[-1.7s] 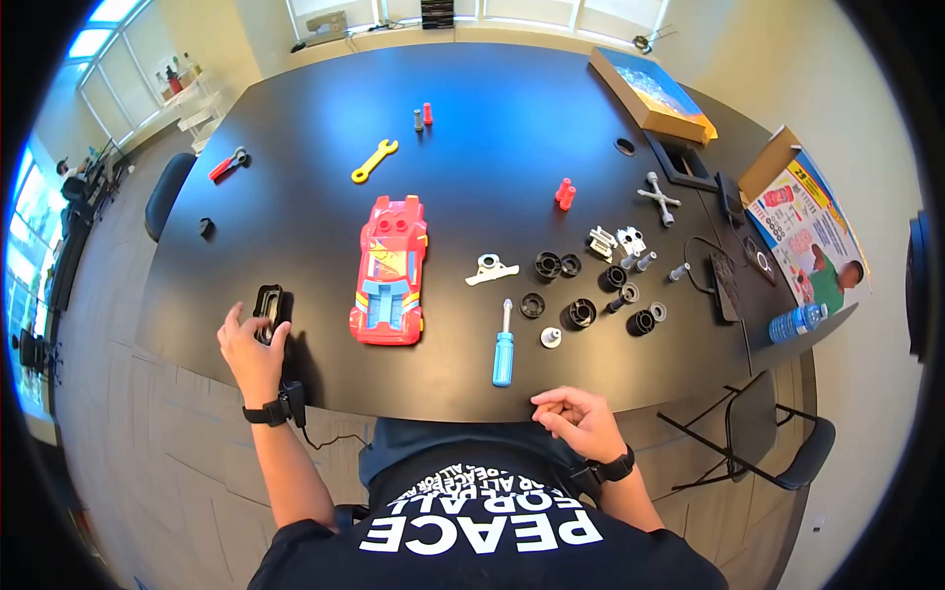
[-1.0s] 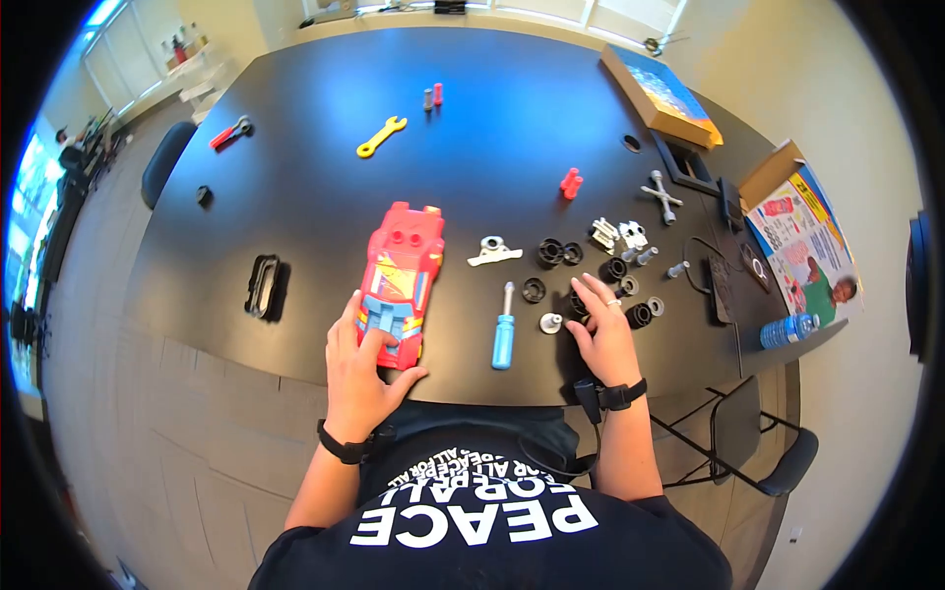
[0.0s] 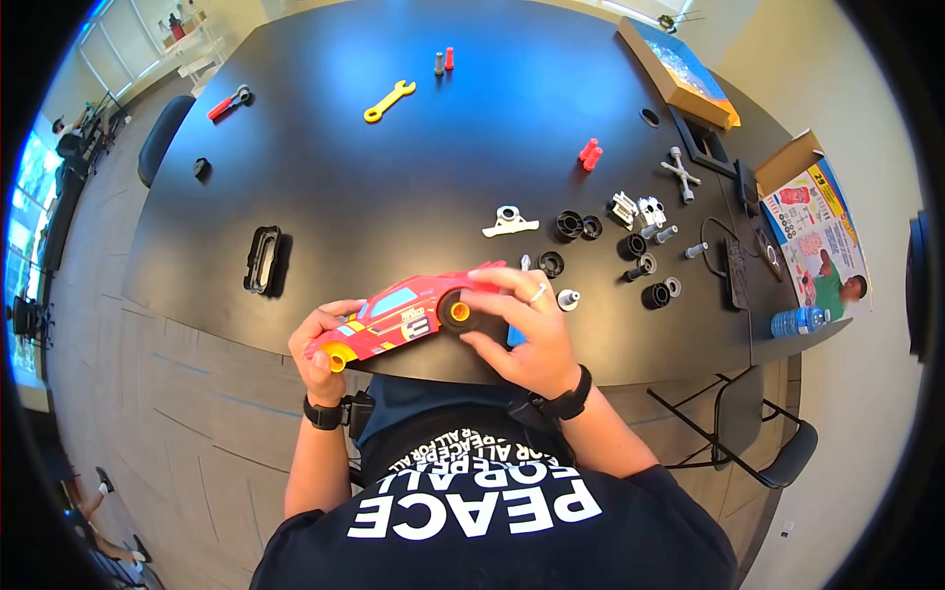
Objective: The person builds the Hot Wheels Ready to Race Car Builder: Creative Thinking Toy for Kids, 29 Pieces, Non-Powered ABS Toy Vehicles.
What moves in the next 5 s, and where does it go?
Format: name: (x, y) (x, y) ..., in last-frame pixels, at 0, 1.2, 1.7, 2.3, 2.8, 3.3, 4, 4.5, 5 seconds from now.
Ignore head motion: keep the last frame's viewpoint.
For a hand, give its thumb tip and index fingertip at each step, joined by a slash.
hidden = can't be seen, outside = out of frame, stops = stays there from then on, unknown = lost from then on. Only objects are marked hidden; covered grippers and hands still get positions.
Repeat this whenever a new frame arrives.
red toy car body: (405, 316) (424, 288) (439, 284) (433, 279) (436, 280) (442, 284) stops
black tire: (459, 311) (453, 243) (472, 238) (469, 230) (472, 236) (481, 240) stops
black tire: (654, 296) (646, 282) (428, 362) (419, 349) (421, 351) (425, 356) stops
black spoked wheel rim: (591, 227) (591, 227) (591, 227) (591, 227) (592, 234) (574, 272) (501, 245) (493, 247) (487, 244)
left hand: (321, 349)/(347, 329) (406, 375)/(385, 298) (434, 392)/(391, 285) (425, 361)/(393, 275) (422, 364)/(395, 278) (427, 391)/(398, 277) (433, 385)/(402, 276) stops
right hand: (468, 335)/(466, 289) (633, 295)/(642, 258) (443, 383)/(421, 351) (613, 292)/(619, 267) (584, 241)/(590, 212) (579, 261)/(580, 244) (504, 241)/(502, 218) (490, 238)/(494, 227) (491, 263)/(492, 222)

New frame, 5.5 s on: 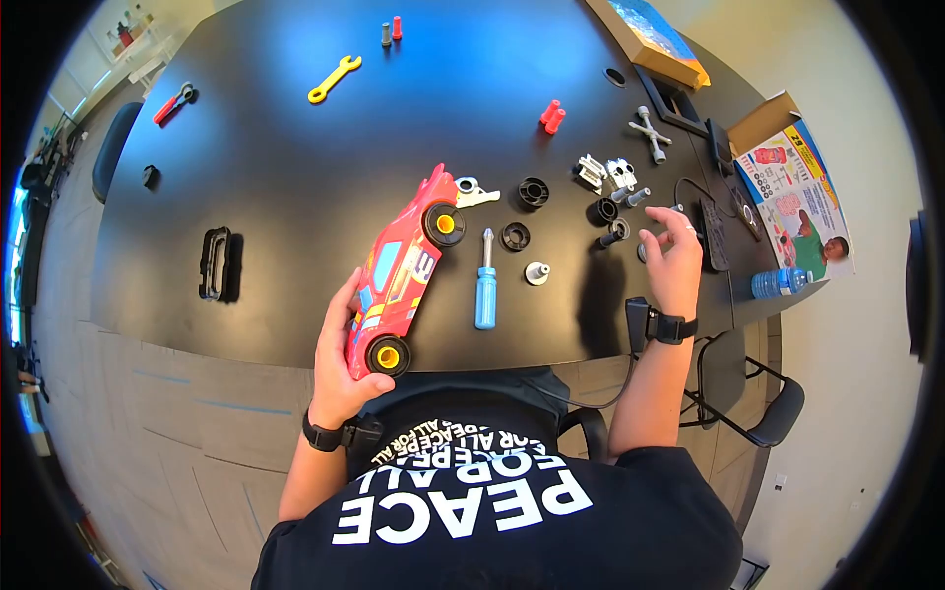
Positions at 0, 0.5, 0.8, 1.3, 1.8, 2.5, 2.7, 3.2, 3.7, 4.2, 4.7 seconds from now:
black tire: (444, 224) (427, 215) (429, 216) (430, 217) (444, 225) (448, 225) (445, 223) stops
black tire: (387, 355) (368, 345) (370, 347) (369, 346) (387, 352) stops
black spoked wheel rim: (444, 224) (429, 213) (430, 216) (432, 215) (443, 226) (444, 227) (441, 225) stops
gray wheel rim ring: (642, 252) (642, 252) (642, 252) (646, 252) (481, 335) (384, 359) stops
left hand: (395, 384)/(357, 266) (362, 364)/(350, 268) (361, 365)/(350, 269) (362, 364)/(350, 268) (384, 393)/(352, 264) (412, 387)/(355, 268) (409, 383)/(356, 270) (412, 379)/(359, 274) (403, 386)/(357, 274) stops
right hand: (643, 231)/(650, 205) (567, 197)/(572, 169) (655, 194)/(660, 174) (642, 260)/(649, 229) (488, 315)/(467, 294) (394, 345)/(376, 335) (388, 356)/(365, 344) (390, 375)/(361, 343) (539, 297)/(535, 268) (535, 290)/(525, 265) (584, 270)/(581, 247)

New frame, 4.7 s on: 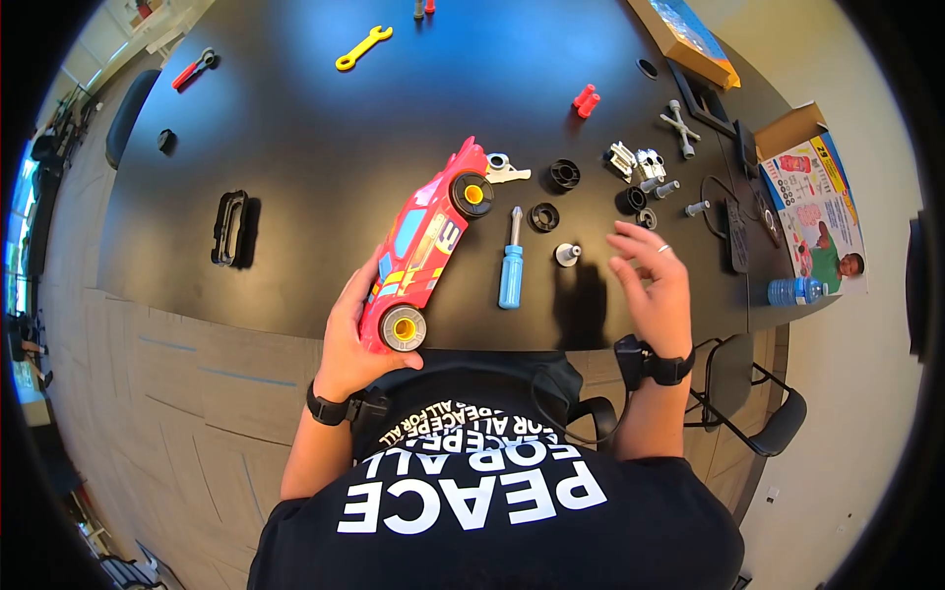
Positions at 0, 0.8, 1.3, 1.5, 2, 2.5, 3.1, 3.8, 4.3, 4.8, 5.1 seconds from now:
gray plastic bolt: (650, 184) (650, 184) (644, 145) (630, 122) (639, 92) (617, 111) (556, 164) (421, 326) (420, 332) stops
black plastic bolt: (636, 226) (636, 226) (636, 226) (636, 226) (636, 226) (636, 226) (636, 226) (636, 226) (640, 223) (644, 219) (604, 222)
right hand: (612, 257)/(611, 232) (673, 216)/(666, 201) (667, 180)/(673, 157) (660, 174)/(661, 154) (682, 164)/(682, 148) (646, 105)/(646, 97) (560, 160)/(544, 132) (460, 355)/(482, 328) (553, 235)/(568, 224) (642, 209)/(650, 196) (604, 190)/(603, 155)

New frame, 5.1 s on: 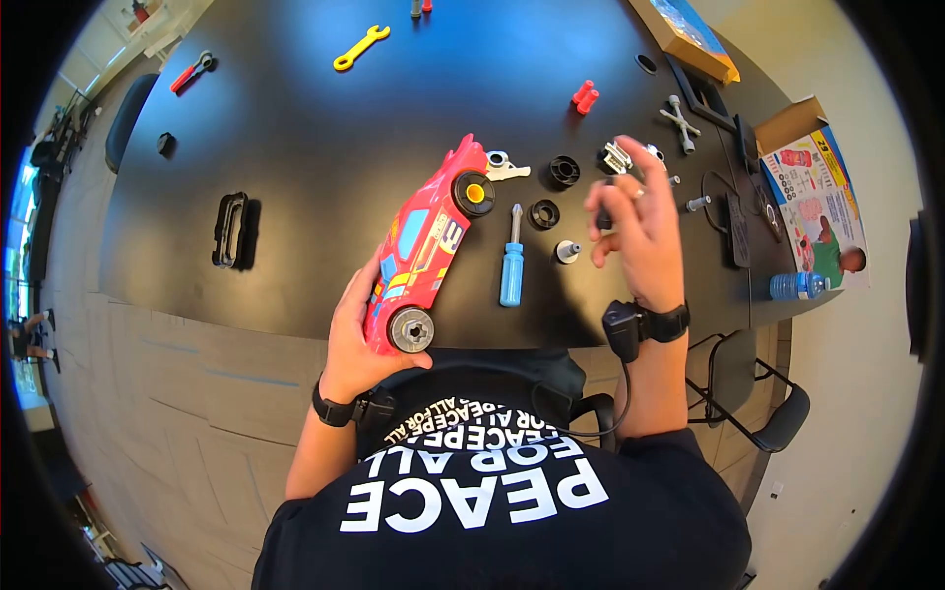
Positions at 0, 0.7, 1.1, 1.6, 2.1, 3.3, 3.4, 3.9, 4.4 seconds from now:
black spoked wheel rim: (474, 193) (472, 192) (461, 179) (467, 184) (471, 189) stops
black plastic bolt: (604, 218) (487, 290) (481, 349) (475, 407) (487, 186) (482, 190) stops
blue toy screwdriver: (512, 260) (512, 260) (512, 260) (512, 260) (512, 260) (545, 172) (538, 171) stops
right hand: (603, 186)/(602, 151) (512, 273)/(523, 238) (462, 399)/(447, 389) (496, 400)/(470, 400) (502, 189)/(497, 164) (581, 173)/(552, 147) (572, 170)/(545, 146) (555, 171)/(557, 122) (545, 187)/(551, 140)

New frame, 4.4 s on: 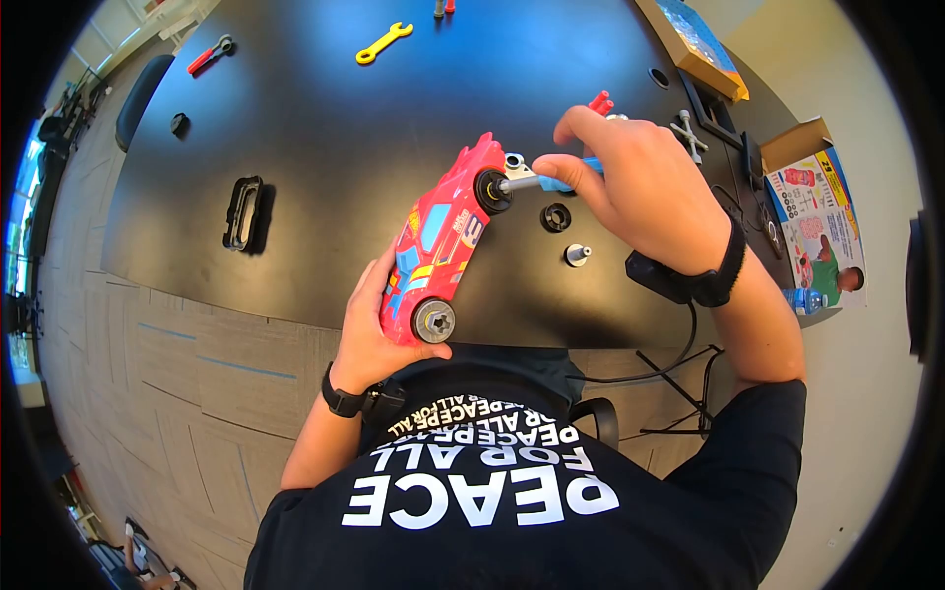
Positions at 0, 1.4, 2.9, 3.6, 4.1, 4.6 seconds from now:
red toy car body: (443, 242) (442, 242) hidden (450, 250) (460, 261) (461, 260)
black tire: (493, 190) (494, 189) hidden (508, 205) (517, 272) (491, 308)
black tire: (433, 320) (436, 320) hidden (444, 331) (425, 342) (370, 301)
black spoked wheel rim: (495, 190) (497, 189) hidden (513, 205) hidden hidden
black plastic bolt: (498, 189) (500, 189) hidden (517, 205) hidden hidden
blue toy screwdriver: (558, 177) (513, 307) (474, 334) (658, 252) (605, 259) (634, 257)
silver bolt with round base: (577, 254) (577, 254) (577, 254) (577, 254) (580, 253) (600, 256)
right hand: (564, 190)/(571, 146) (562, 307)/(533, 286) (514, 350)/(523, 333) (643, 249)/(649, 233) (575, 260)/(582, 236) (606, 255)/(613, 234)

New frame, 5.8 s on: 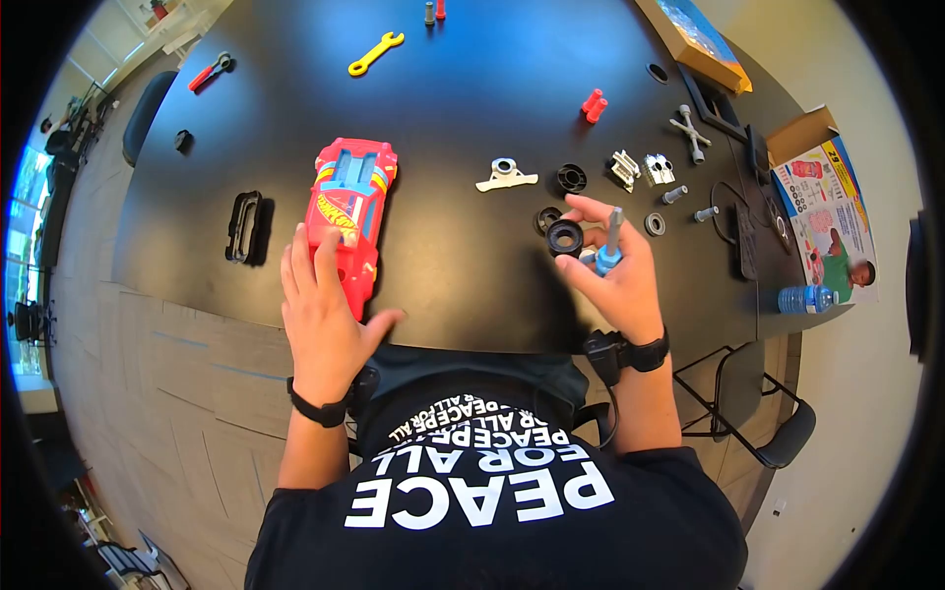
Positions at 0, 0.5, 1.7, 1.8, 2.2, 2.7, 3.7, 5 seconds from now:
red toy car body: (350, 218) (438, 271) (440, 244) (438, 244) (446, 245) (438, 235) (425, 257) (420, 254)
black tire: (564, 237) (507, 218) (491, 175) (491, 174) (496, 176) (485, 171) (490, 184) (481, 180)
black tire: (570, 178) (570, 178) (434, 303) (424, 308) (435, 306) (424, 300) (428, 310) (421, 308)
black spoked wheel rim: (548, 218) (548, 218) (548, 218) (548, 218) (548, 218) (546, 221) (474, 293) (427, 308)
blue toy screwdriver: (608, 252) (557, 238) (506, 305) (487, 315) (502, 312) (558, 261) (526, 292) (566, 275)
left hand: (392, 304)/(334, 226) (405, 361)/(390, 264) (409, 325)/(392, 243) (409, 326)/(392, 242) (414, 327)/(397, 242) (409, 322)/(393, 242) (409, 330)/(382, 247) (418, 328)/(379, 248)
right hand: (561, 257)/(567, 210) (505, 242)/(510, 185) (449, 336)/(437, 265) (433, 337)/(421, 278) (441, 339)/(437, 278) (532, 256)/(549, 208) (464, 303)/(466, 274) (537, 280)/(531, 267)

